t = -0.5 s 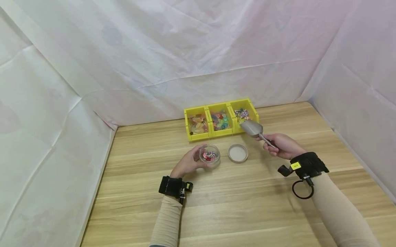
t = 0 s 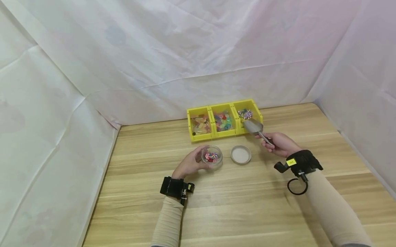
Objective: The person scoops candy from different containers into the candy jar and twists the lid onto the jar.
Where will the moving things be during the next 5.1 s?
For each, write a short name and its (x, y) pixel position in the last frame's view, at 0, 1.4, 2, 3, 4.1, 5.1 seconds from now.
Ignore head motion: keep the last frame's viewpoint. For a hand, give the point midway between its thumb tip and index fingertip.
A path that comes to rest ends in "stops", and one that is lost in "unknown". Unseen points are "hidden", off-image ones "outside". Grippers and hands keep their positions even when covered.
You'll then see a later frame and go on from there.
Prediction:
metal candy scoop: (256, 129) (252, 122) stops
right hand: (260, 135) (254, 126) (254, 126) (253, 132) (252, 137) (252, 142)

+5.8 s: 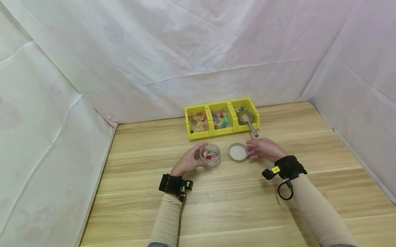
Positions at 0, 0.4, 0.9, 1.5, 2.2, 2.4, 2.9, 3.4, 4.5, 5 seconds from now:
round silver jar lid: (238, 152) (238, 152) (238, 152) (238, 152) (237, 150) (236, 149) (235, 144) (235, 141) (229, 138) (225, 141)
right hand: (248, 143) (247, 144) (244, 145) (236, 147) (232, 152) (232, 149) (232, 141) (231, 138) (227, 137) (225, 142)

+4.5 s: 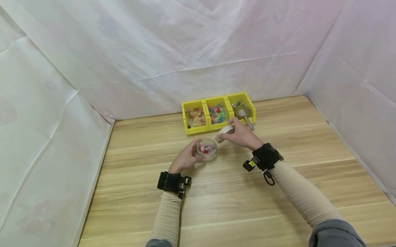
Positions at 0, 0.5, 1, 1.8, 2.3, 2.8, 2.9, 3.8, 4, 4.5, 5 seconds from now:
round silver jar lid: (225, 132) (222, 135) (213, 138) (208, 143) stops
right hand: (224, 132) (221, 137) (216, 146) (211, 152) (209, 152) (206, 149) (206, 149) (205, 147) stops

